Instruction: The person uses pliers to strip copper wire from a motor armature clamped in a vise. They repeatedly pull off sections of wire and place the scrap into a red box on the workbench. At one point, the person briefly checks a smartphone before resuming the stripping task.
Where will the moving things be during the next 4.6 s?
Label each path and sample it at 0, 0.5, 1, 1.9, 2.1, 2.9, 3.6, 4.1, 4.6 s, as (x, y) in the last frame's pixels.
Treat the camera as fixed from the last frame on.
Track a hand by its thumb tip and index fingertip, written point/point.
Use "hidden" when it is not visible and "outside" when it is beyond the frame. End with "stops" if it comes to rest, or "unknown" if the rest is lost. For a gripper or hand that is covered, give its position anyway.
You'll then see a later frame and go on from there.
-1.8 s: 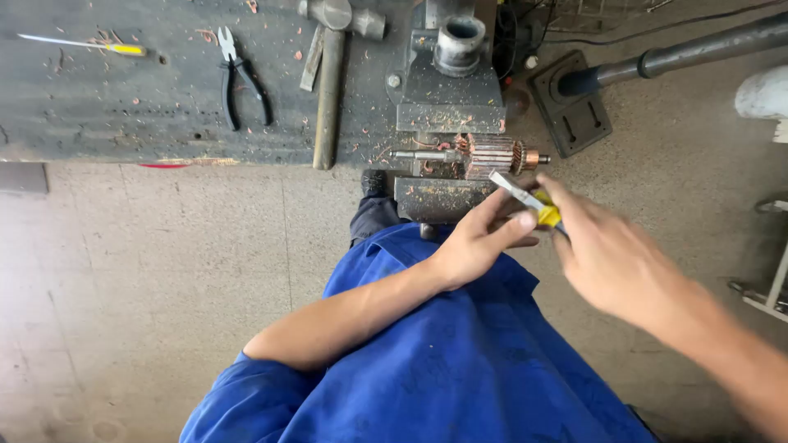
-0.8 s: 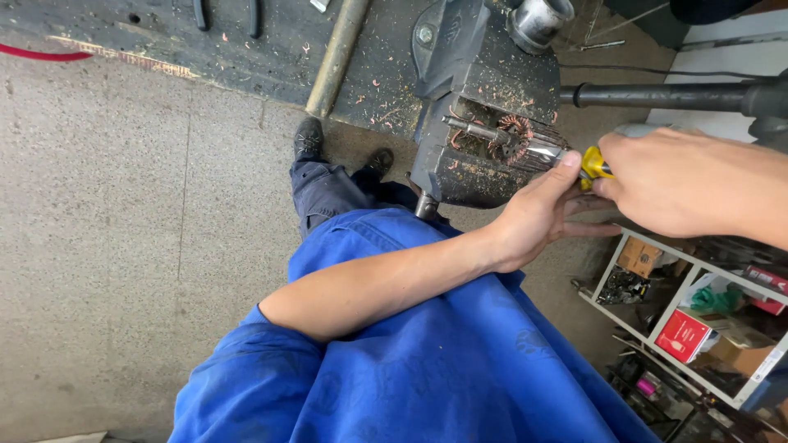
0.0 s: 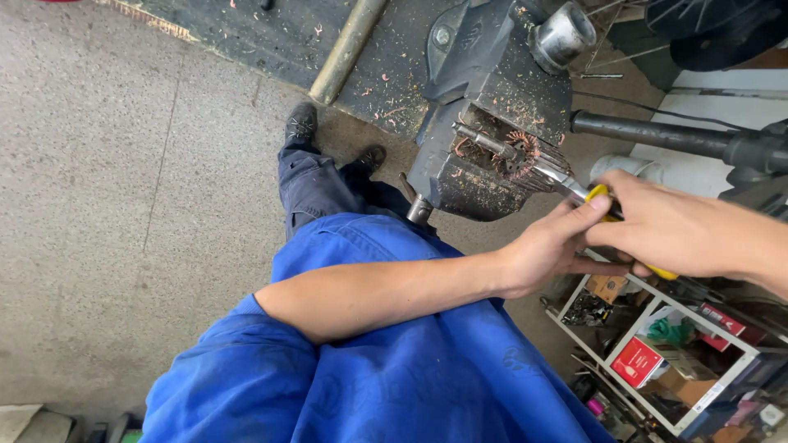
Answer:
yellow-handled pliers: (596, 202) (560, 218) (559, 233) (516, 240) (521, 246) (603, 300) (511, 237) (510, 242) (521, 238)
left hand: (606, 200)/(630, 207) (607, 223)/(573, 228) (621, 232)/(581, 238) (536, 239)/(512, 222) (544, 229)/(526, 217) (590, 240)/(561, 259) (548, 212)/(540, 225) (553, 217)/(543, 230) (548, 232)/(527, 233)
right hand: (595, 233)/(602, 210) (549, 253)/(543, 242) (547, 247)/(532, 244) (511, 246)/(500, 243) (522, 239)/(491, 249) (638, 351)/(590, 352) (506, 234)/(483, 232) (517, 241)/(485, 249) (557, 251)/(524, 269)

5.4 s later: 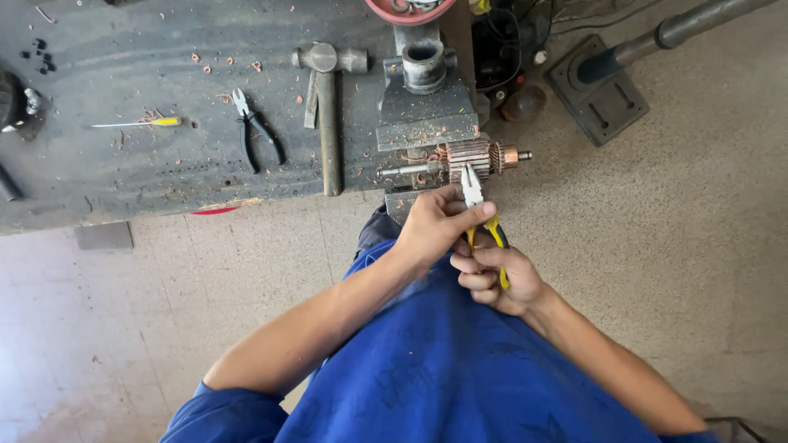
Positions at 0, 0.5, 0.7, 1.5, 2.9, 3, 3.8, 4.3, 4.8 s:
yellow-handled pliers: (481, 218) (478, 229) (476, 224) (483, 223) (501, 215) (498, 218) (504, 221) (506, 222) (527, 202)
piece of copper wire: hidden hidden hidden (471, 168) (486, 163) (488, 168) (479, 166) (486, 169) (519, 134)
left hand: (495, 210)/(482, 211) (498, 239)/(504, 215) (492, 234)/(497, 207) (473, 232)/(470, 211) (498, 225)/(481, 216) (501, 229)/(475, 210) (526, 206)/(485, 219) (529, 194)/(497, 221) (567, 225)/(548, 202)
right hand: (476, 254)/(470, 250) (473, 251)/(456, 260) (464, 273)/(490, 249) (465, 255)/(469, 239) (485, 245)/(484, 228) (481, 250)/(486, 232) (499, 233)/(474, 248) (489, 258)/(495, 227) (521, 252)/(515, 232)

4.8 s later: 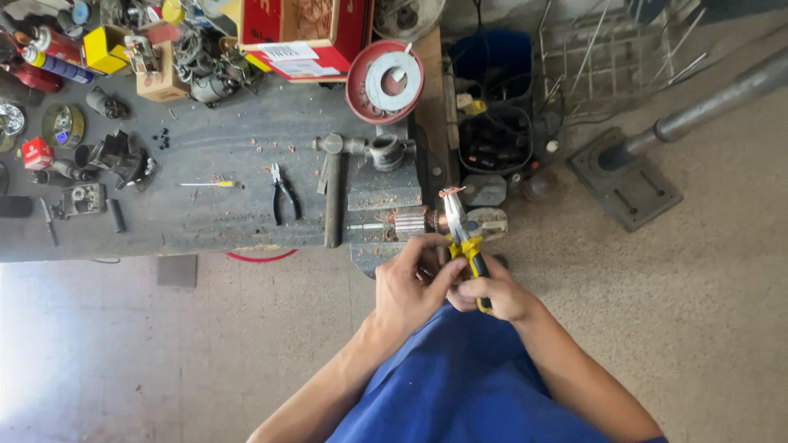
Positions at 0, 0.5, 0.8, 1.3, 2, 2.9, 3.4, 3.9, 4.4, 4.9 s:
yellow-handled pliers: (465, 247) (265, 43) (244, 35) (225, 22) (245, 23) (243, 128) (325, 257) (365, 268) (381, 255) (384, 246)
piece of copper wire: (451, 191) (241, 1) hidden hidden hidden hidden hidden hidden hidden hidden
left hand: (464, 262)/(448, 242) (307, 237)/(305, 225) (196, 235)/(199, 229) (177, 160)/(178, 150) outside (208, 26)/(234, 36) (317, 248)/(321, 254) (355, 257)/(360, 267) (371, 251)/(379, 264) (382, 226)/(392, 249)
right hand: (460, 291)/(455, 273) (271, 69)/(252, 70) (250, 51)/(242, 53) (228, 52)/(222, 47) (239, 34)/(243, 34) (233, 149)/(246, 131) (318, 264)/(319, 260) (359, 276)/(358, 287) (370, 257)/(371, 268) (373, 245)/(379, 259)

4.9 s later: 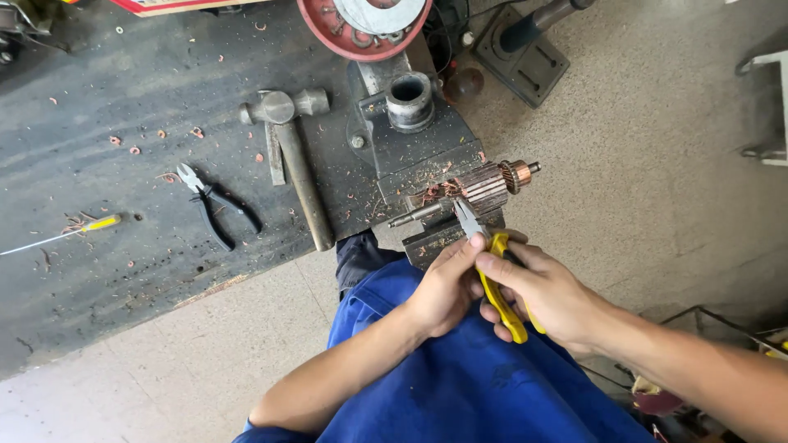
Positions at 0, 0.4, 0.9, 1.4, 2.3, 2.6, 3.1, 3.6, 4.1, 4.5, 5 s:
yellow-handled pliers: (489, 255) (502, 251) (509, 268) (512, 256) (510, 257) (522, 254) (550, 253) (562, 250) (549, 236) (538, 242) (519, 229)
piece of copper wire: hidden hidden hidden hidden hidden hidden (519, 201) (513, 206) (491, 202) (494, 196) (479, 179)
left hand: (486, 233)/(503, 255) (518, 224)/(528, 243) (520, 263)/(536, 246) (526, 251)/(524, 245) (537, 248)/(536, 241) (548, 244)/(539, 243) (576, 262)/(561, 247) (586, 260)/(573, 218) (590, 244)/(564, 223) (592, 252)/(559, 223) (554, 254)/(572, 205)
right hand: (477, 259)/(472, 268) (509, 260)/(490, 254) (528, 276)/(516, 269) (495, 288)/(524, 262) (511, 290)/(499, 284) (507, 289)/(507, 279) (586, 261)/(579, 286) (558, 268)/(557, 274) (552, 259)/(555, 256) (538, 270)/(529, 261) (516, 268)/(543, 242)

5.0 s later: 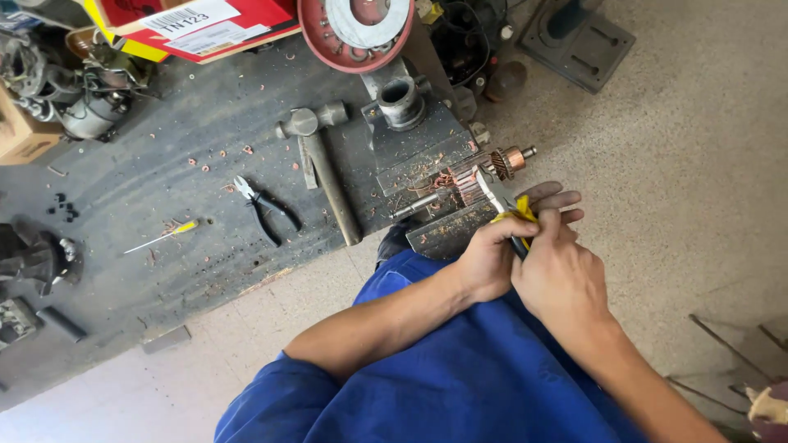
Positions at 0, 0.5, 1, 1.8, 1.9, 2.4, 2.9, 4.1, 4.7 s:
yellow-handled pliers: (512, 214) (518, 219) (530, 221) (530, 213) (543, 215) (581, 224) (581, 217) outside outside
piece of copper wire: (475, 170) (489, 172) (488, 177) (510, 144) (529, 150) (563, 164) (549, 159) hidden hidden
left hand: (537, 234)/(559, 185) (543, 222)/(540, 225) (532, 222)/(566, 212) (568, 213)/(532, 235) (579, 211)/(538, 227) (579, 212)/(583, 203) (603, 193)/(579, 217) outside outside
right hand: (517, 253)/(545, 227) (519, 267)/(516, 255) (520, 254)/(534, 232) (543, 243)/(548, 256) (570, 242)/(569, 248) (618, 250)/(595, 253) (607, 224)/(592, 272) outside/(212, 18) outside

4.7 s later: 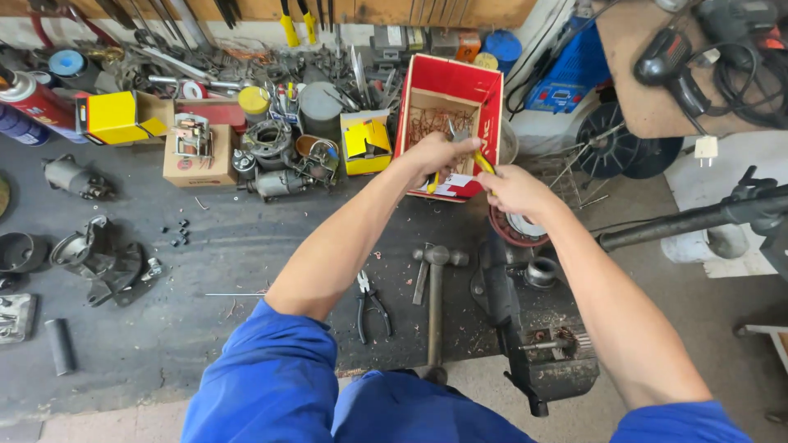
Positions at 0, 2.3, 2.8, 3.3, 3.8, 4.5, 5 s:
yellow-handled pliers: (461, 158) (369, 279) (471, 365) outside outside outside outside
left hand: (477, 145)/(459, 152) (373, 278)/(372, 285) (475, 386)/(476, 370) outside outside outside outside
right hand: (475, 179)/(484, 193) (483, 48)/(482, 43) outside outside outside outside outside

